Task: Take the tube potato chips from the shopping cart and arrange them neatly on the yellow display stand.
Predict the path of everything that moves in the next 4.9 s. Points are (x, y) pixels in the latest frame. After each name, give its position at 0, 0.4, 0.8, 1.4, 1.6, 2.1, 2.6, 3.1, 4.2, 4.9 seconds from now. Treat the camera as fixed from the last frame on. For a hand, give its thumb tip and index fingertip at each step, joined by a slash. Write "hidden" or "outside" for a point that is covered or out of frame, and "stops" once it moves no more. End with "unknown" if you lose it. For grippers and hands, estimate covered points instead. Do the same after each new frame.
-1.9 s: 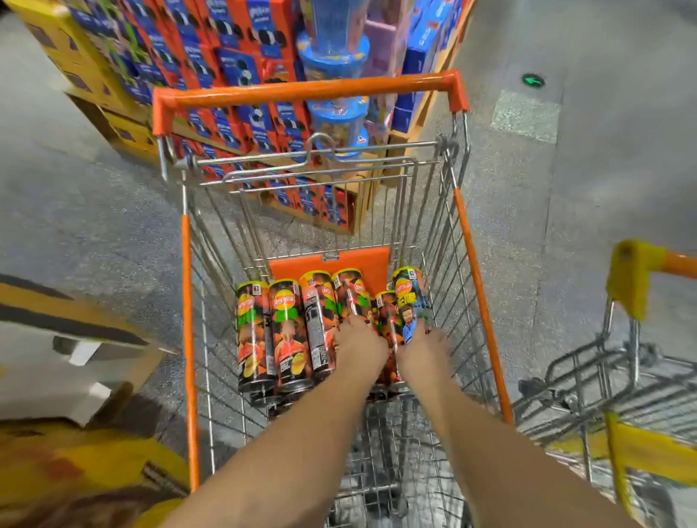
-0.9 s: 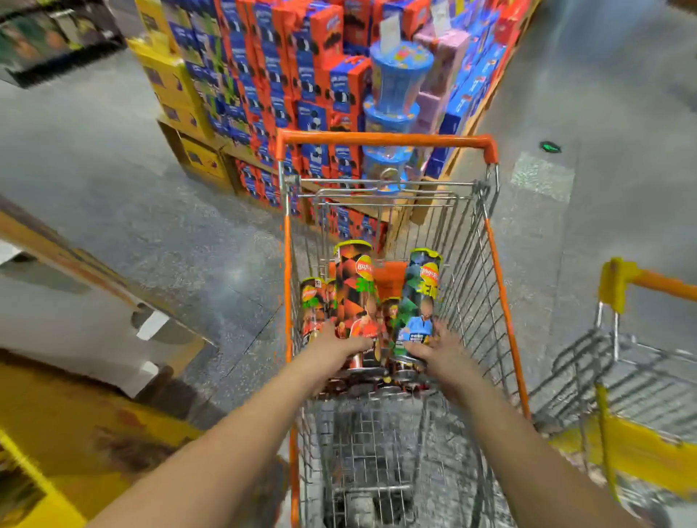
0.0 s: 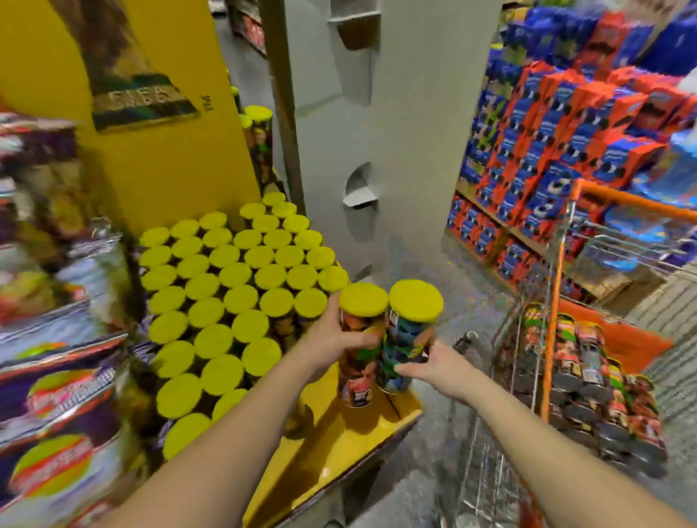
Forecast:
red and black chip tube with yellow lid: (360, 342) (315, 336) (297, 335) (294, 334) stops
blue and green chip tube with yellow lid: (407, 332) (358, 336) (344, 333) (344, 330) (345, 320) (346, 307) stops
red and black chip tube with yellow lid: hidden hidden hidden hidden hidden hidden hidden (598, 335) (631, 343) (459, 262)
red and black chip tube with yellow lid: (608, 353) (608, 353) (608, 353) (608, 353) (608, 353) (608, 353) (608, 353) (608, 353) (661, 370) (505, 278)
left hand: (382, 343)/(360, 294) (330, 333)/(308, 291) (304, 341)/(286, 303) (297, 338)/(281, 305) (297, 342)/(280, 307) (334, 297)/(326, 284) (586, 312)/(583, 316) (604, 370)/(579, 358) (630, 378)/(595, 363) (464, 324)/(443, 282)
right hand: (396, 367)/(402, 340) (343, 366)/(359, 328) (331, 362)/(352, 332) (329, 351)/(362, 333) (331, 346)/(359, 328) (356, 333)/(353, 336) (588, 343)/(578, 349) (643, 388)/(639, 390) (629, 389)/(634, 387) (485, 318)/(503, 297)

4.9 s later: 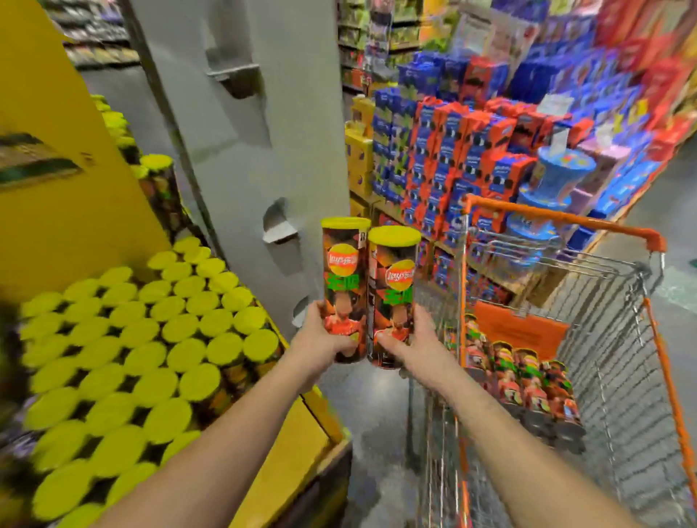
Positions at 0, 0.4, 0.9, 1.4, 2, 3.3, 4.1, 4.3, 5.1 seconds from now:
red and black chip tube with yellow lid: (344, 288) (249, 335) (244, 380) (241, 395) (245, 388) (238, 375) stops
red and black chip tube with yellow lid: (392, 296) (299, 335) (287, 395) (282, 404) (287, 387) (279, 372) stops
red and black chip tube with yellow lid: (473, 335) (473, 335) (473, 335) (473, 335) (473, 335) (473, 335) (479, 340) (475, 343) (483, 310)
red and black chip tube with yellow lid: (560, 387) (560, 387) (560, 387) (560, 387) (560, 387) (560, 387) (560, 385) (560, 387) (532, 331)
left hand: (359, 347)/(339, 309) (275, 372)/(245, 337) (266, 425)/(239, 389) (270, 423)/(242, 406) (262, 411)/(240, 412) (509, 359)/(511, 360) (491, 344)/(467, 336) (489, 338)/(461, 330) (504, 311)/(472, 287)
right hand: (381, 337)/(395, 313) (285, 377)/(303, 339) (271, 436)/(296, 394) (279, 429)/(299, 395) (277, 422)/(294, 408) (535, 378)/(530, 382) (556, 383)/(575, 392) (556, 378)/(578, 383) (513, 330)/(540, 312)

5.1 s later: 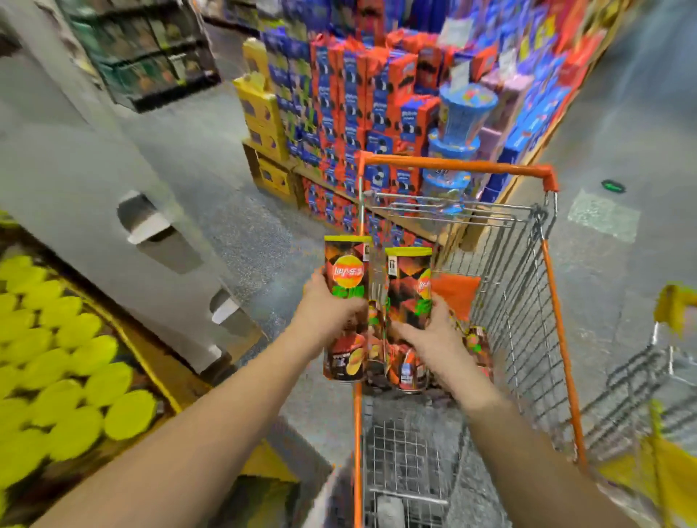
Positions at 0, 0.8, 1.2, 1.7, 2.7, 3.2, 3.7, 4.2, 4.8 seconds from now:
red and black chip tube with yellow lid: (346, 307) (20, 486) (45, 496) (44, 502) (35, 494) stops
red and black chip tube with yellow lid: (408, 318) (84, 485) (102, 487) (113, 478) (98, 466) stops
red and black chip tube with yellow lid: (400, 329) (400, 329) (400, 329) (400, 329) (400, 329) (398, 327) (398, 336) (412, 329) (286, 292)
red and black chip tube with yellow lid: (448, 336) (448, 336) (448, 336) (448, 336) (448, 336) (448, 336) (452, 344) (454, 345) (332, 309)
left hand: (372, 303)/(342, 276) (27, 480)/outside (55, 505)/(18, 465) (54, 510)/(3, 465) (350, 315)/(351, 322) (411, 334)/(401, 333) (411, 347)/(387, 338) (425, 336)/(396, 333) (294, 356)/(263, 308)
right hand: (387, 321)/(422, 290) (93, 500)/(125, 426) (102, 515)/(143, 438) (115, 509)/(166, 441) (374, 339)/(371, 348) (457, 347)/(471, 348) (442, 361)/(466, 354) (436, 365)/(452, 358) (302, 348)/(332, 316)

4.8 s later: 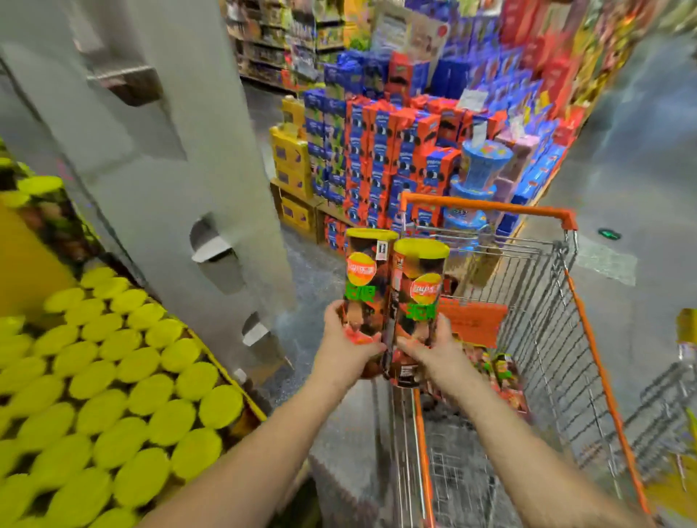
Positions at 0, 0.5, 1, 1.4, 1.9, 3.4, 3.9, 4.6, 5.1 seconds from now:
red and black chip tube with yellow lid: (366, 299) (183, 420) (148, 483) (133, 488) outside (161, 520) hidden hidden hidden
red and black chip tube with yellow lid: (415, 311) (255, 402) (232, 449) (229, 448) (237, 443) (243, 439) stops
red and black chip tube with yellow lid: hidden hidden hidden hidden hidden hidden (494, 352) (491, 366) (484, 373)
left hand: (386, 349)/(356, 309) (206, 419)/(157, 376) (178, 497)/(108, 465) (168, 500)/(90, 468) outside/(105, 510) outside/(173, 524) (422, 332)/(422, 328) (475, 369)/(449, 364) (477, 368)/(457, 367)
right hand: (392, 343)/(413, 318) (240, 447)/(247, 388) (206, 497)/(224, 423) (213, 489)/(223, 421) (232, 473)/(238, 415) (248, 457)/(242, 388) (449, 357)/(444, 360) (493, 383)/(495, 378) (467, 361)/(494, 349)

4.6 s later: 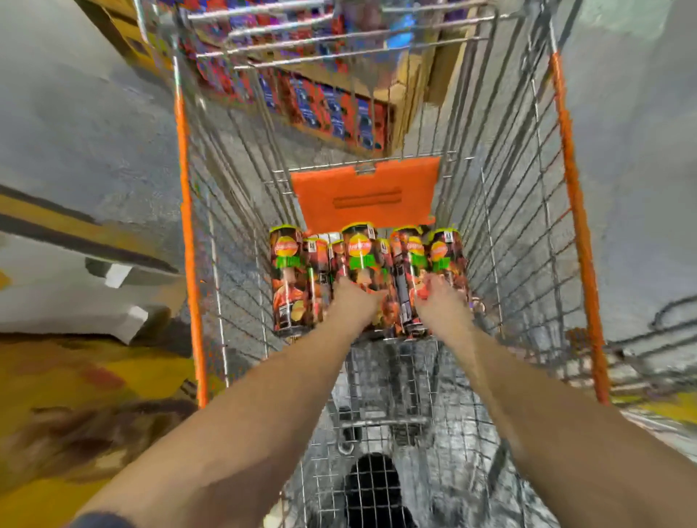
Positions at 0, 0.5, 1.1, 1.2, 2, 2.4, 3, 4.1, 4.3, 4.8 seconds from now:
red and black chip tube with yellow lid: (363, 272) (356, 278) outside outside hidden outside outside outside stops
red and black chip tube with yellow lid: (411, 279) (409, 279) (177, 524) outside hidden outside outside outside outside outside
left hand: (384, 289)/(349, 284) (380, 298)/(353, 296) outside/(9, 474) outside unknown
right hand: (418, 296)/(425, 281) (387, 259)/(430, 228) (78, 435)/(282, 229) outside/(65, 312) unknown

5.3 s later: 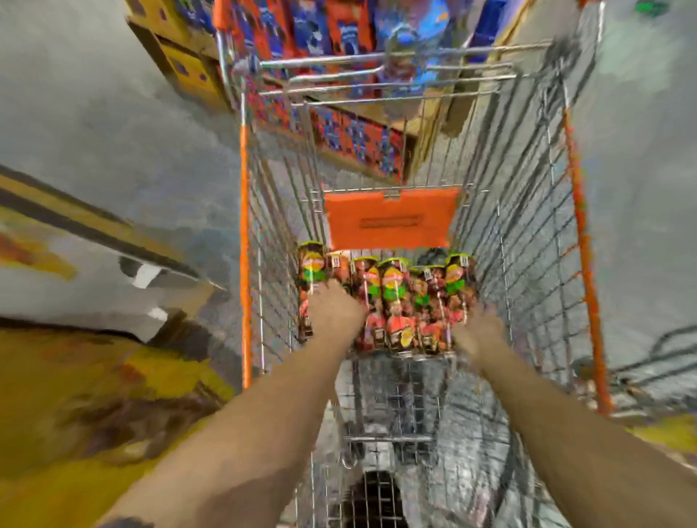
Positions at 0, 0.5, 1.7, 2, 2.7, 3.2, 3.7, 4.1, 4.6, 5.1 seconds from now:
red and black chip tube with yellow lid: (313, 285) (312, 281) hidden hidden hidden hidden outside outside hidden hidden
red and black chip tube with yellow lid: (461, 294) (460, 292) outside hidden outside outside outside outside outside hidden
left hand: (353, 302)/(340, 296) (319, 291)/(296, 262) unknown
right hand: (456, 323)/(464, 311) (448, 308)/(472, 276) outside unknown

